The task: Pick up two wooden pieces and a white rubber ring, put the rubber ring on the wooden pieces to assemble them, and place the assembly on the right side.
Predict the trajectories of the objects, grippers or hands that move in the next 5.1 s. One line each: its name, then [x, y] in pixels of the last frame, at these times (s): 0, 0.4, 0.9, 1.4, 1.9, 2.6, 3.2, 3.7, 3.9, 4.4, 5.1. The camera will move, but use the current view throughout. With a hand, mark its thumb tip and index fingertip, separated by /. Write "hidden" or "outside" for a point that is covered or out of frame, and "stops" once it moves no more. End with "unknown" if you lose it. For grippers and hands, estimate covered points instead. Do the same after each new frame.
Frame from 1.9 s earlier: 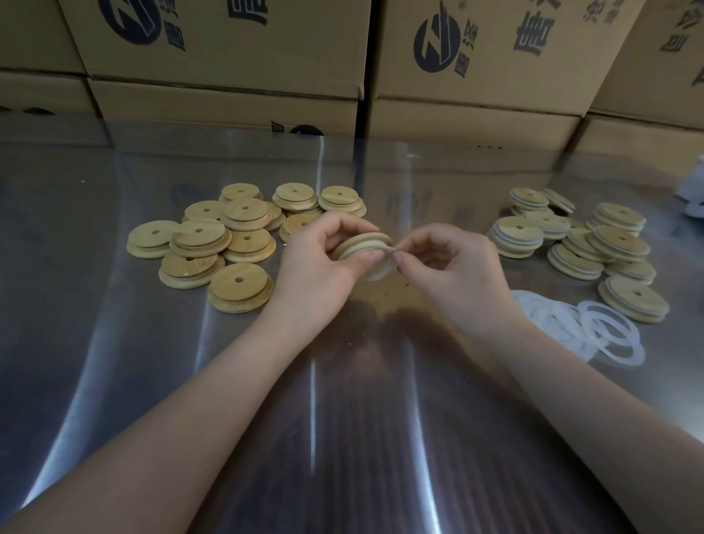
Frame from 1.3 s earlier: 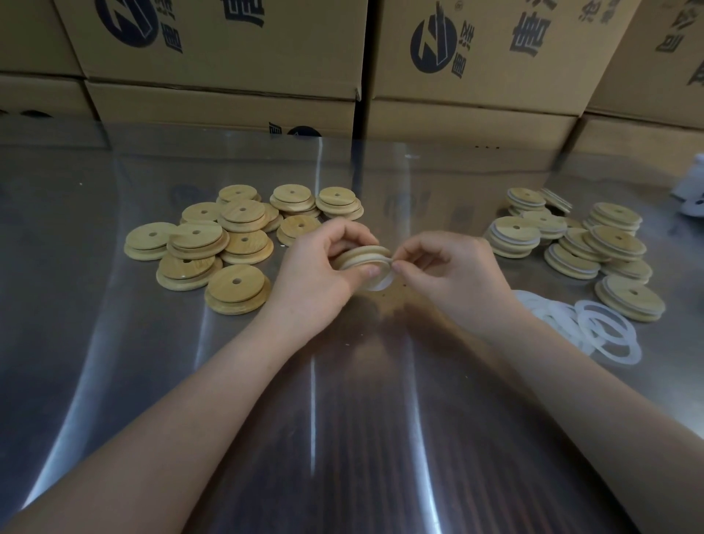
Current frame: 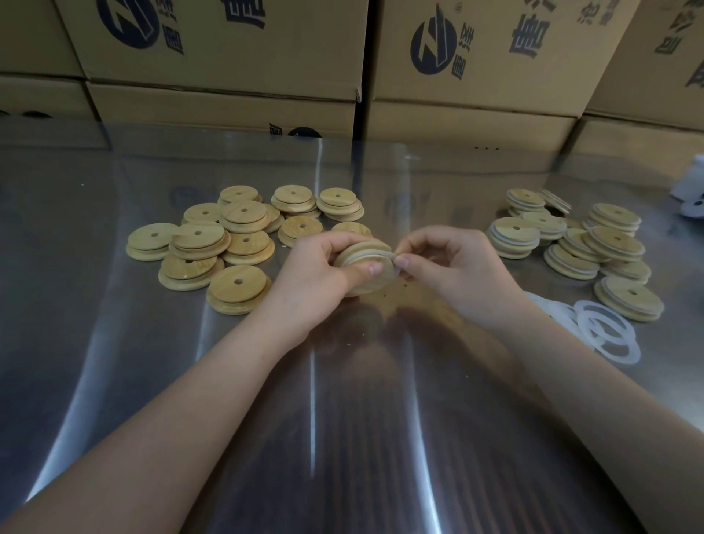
round wooden lid: [364, 266] [365, 256] [370, 257] [367, 245] [377, 243] [390, 253] [469, 254] [479, 252] [484, 250] [492, 248] [486, 245]
white rubber ring: [372, 259] [371, 256] [370, 256] [367, 248] [377, 247] [391, 257] [467, 258] [477, 256] [481, 254] [489, 252] [501, 257]
left hand: [381, 266]/[389, 247] [382, 269]/[390, 243] [372, 251]/[376, 224] [374, 268]/[369, 214] [375, 264]/[372, 219] [387, 270]/[374, 218] [375, 269]/[390, 264] [374, 273]/[392, 272] [371, 272]/[392, 272] [362, 268]/[385, 268] [380, 283]/[364, 238]
right hand: [395, 257]/[396, 262] [394, 257]/[395, 255] [414, 230]/[410, 228] [384, 271]/[386, 222] [391, 265]/[385, 230] [382, 277]/[386, 215] [454, 257]/[478, 243] [467, 258]/[490, 242] [477, 254]/[496, 238] [497, 260]/[510, 246] [386, 274]/[374, 241]

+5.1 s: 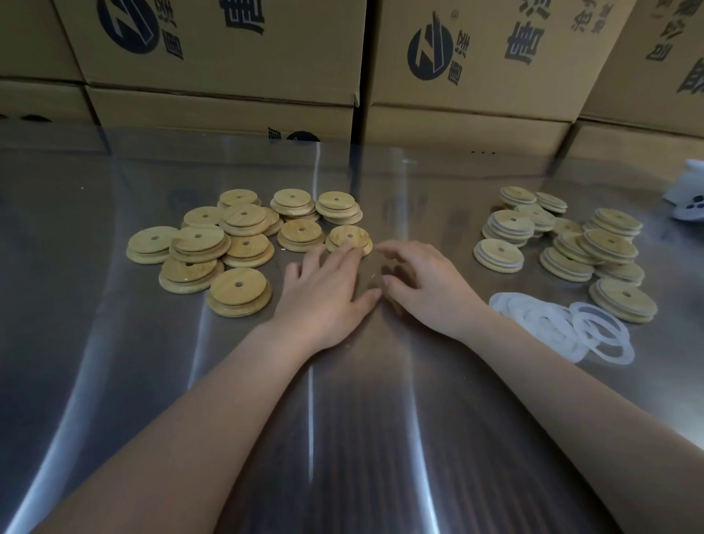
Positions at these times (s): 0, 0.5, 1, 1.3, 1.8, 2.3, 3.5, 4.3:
round wooden lid: [350, 239] [361, 265] [355, 264] [357, 267] [357, 268] [360, 268] [359, 267] [369, 263]
white rubber ring: hidden hidden hidden hidden hidden hidden [506, 309] [436, 277]
left hand: [379, 285]/[362, 241] [357, 267]/[367, 261] [356, 276]/[348, 239] [354, 278]/[353, 251] [362, 283]/[357, 252] [360, 288]/[362, 238] [354, 291]/[355, 225] [377, 297]/[371, 239]
right hand: [384, 277]/[373, 245] [399, 269]/[383, 242] [455, 251]/[428, 245] [482, 268]/[462, 277] [499, 296]/[480, 294] [490, 285]/[473, 289] [486, 285]/[475, 288] [445, 251]/[439, 239]

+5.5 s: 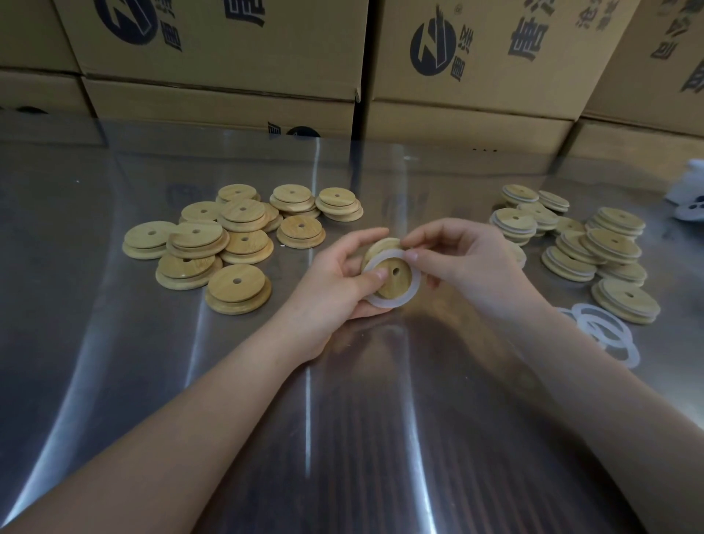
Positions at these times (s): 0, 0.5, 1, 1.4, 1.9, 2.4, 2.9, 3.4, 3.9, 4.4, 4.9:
round wooden lid: [388, 270] [393, 269] [392, 269] [394, 266] [393, 265] [392, 264] [394, 262] [392, 261] [388, 262] [381, 260] [376, 257]
white rubber ring: [392, 277] [395, 270] [393, 268] [396, 266] [394, 264] [393, 268] [394, 268] [393, 271] [391, 269] [382, 259] [379, 255]
left hand: [386, 273]/[396, 235] [388, 268]/[401, 240] [387, 264]/[400, 227] [383, 248]/[381, 243] [381, 247]/[377, 242] [378, 250]/[375, 252] [386, 256]/[376, 254] [382, 256]/[374, 261] [375, 253]/[385, 238] [377, 256]/[384, 231] [368, 254]/[376, 222]
right hand: [403, 253]/[403, 246] [413, 242]/[412, 233] [412, 243]/[406, 236] [414, 241]/[411, 237] [416, 244]/[412, 240] [412, 243]/[409, 236] [414, 242]/[409, 237] [413, 242]/[407, 236] [411, 245]/[402, 236] [406, 248]/[400, 228] [407, 249]/[403, 240]

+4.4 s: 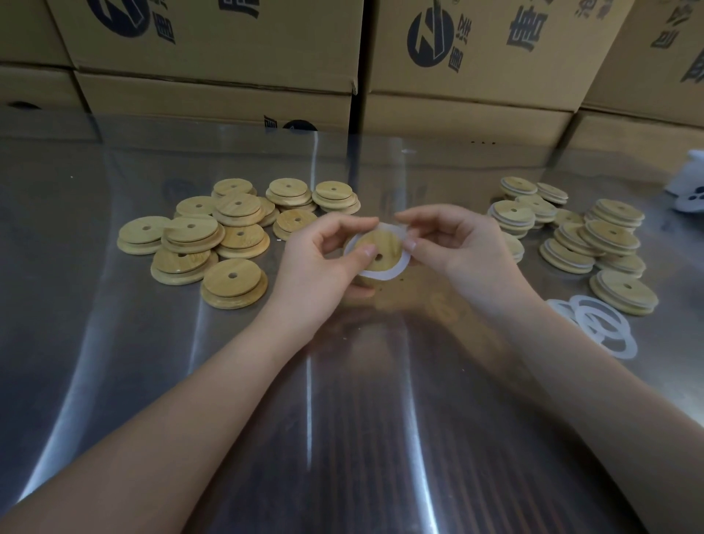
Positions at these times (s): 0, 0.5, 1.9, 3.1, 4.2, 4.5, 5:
round wooden lid: [377, 253] [372, 250] [366, 253] [359, 248] [366, 266] [365, 273] [361, 266]
white rubber ring: [378, 252] [375, 248] [368, 254] [363, 259] [372, 270] [374, 276] [369, 270]
left hand: [373, 249]/[381, 224] [364, 247]/[373, 215] [375, 250]/[381, 221] [374, 253]/[364, 230] [369, 265]/[373, 229] [382, 273]/[382, 240] [374, 257]/[372, 242]
right hand: [402, 241]/[396, 220] [403, 241]/[399, 232] [391, 245]/[395, 243] [386, 248]/[393, 253] [392, 257]/[396, 261] [388, 253]/[392, 257] [384, 257]/[393, 263]

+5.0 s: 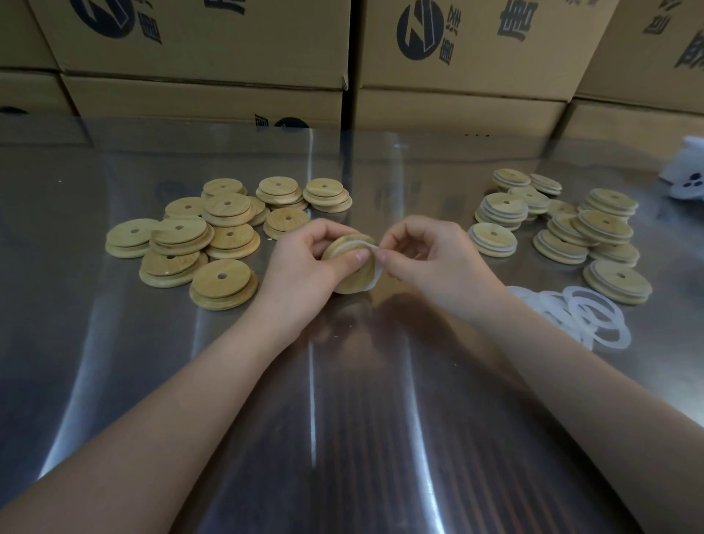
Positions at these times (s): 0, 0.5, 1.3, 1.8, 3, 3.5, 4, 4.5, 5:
round wooden lid: [351, 263] [353, 261] [351, 254] [350, 256] [354, 258] [360, 259] [362, 262] [362, 252] [397, 224]
white rubber ring: [359, 266] [361, 265] [358, 254] [355, 253] [358, 255] [358, 259] [360, 263] [360, 252] [396, 225]
left hand: [364, 254]/[361, 238] [371, 258]/[373, 241] [368, 246]/[362, 229] [365, 249]/[364, 230] [368, 253]/[372, 233] [350, 227]/[376, 234] [351, 235]/[379, 237] [349, 226]/[377, 227] [354, 234]/[372, 225]
right hand: [374, 254]/[383, 259] [387, 255]/[393, 258] [381, 248]/[384, 250] [384, 250]/[389, 253] [382, 246]/[387, 244] [390, 243]/[397, 233] [390, 247]/[389, 249] [379, 243]/[382, 245] [415, 207]/[410, 212]

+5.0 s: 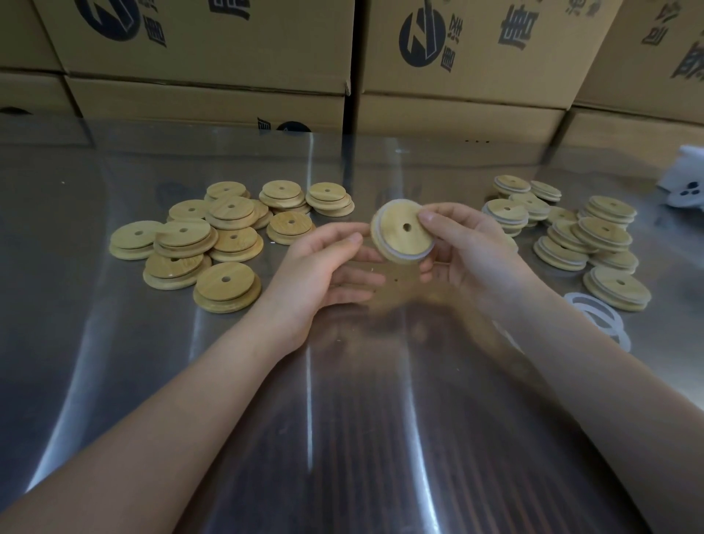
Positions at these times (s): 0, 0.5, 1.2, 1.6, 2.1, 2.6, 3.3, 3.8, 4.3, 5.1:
round wooden lid: [403, 230] [470, 219] [493, 231] stops
white rubber ring: [403, 231] [469, 223] [491, 234] stops
round wooden lid: [227, 286] [227, 286] [227, 286] [227, 286] [209, 286] [265, 280] [344, 272] stops
pile of white rubber rings: [594, 316] [594, 316] [594, 316] [594, 316] [594, 316] [594, 316] [544, 330] [538, 325] [470, 286] [472, 288]
left hand: [358, 238]/[375, 230] [365, 249]/[388, 254] [366, 252]/[387, 259] [361, 258]/[380, 266] [298, 277]/[275, 253] [290, 273]/[283, 249] [345, 272]/[354, 255] [347, 273]/[358, 260] stops
right hand: [419, 213]/[414, 218] [484, 218]/[480, 204] [479, 232]/[508, 225] [488, 239]/[514, 228] [494, 227]/[493, 226] [500, 267]/[478, 276] [541, 334]/[515, 297] [533, 328]/[506, 298] [458, 273]/[459, 247] [509, 272]/[541, 297]

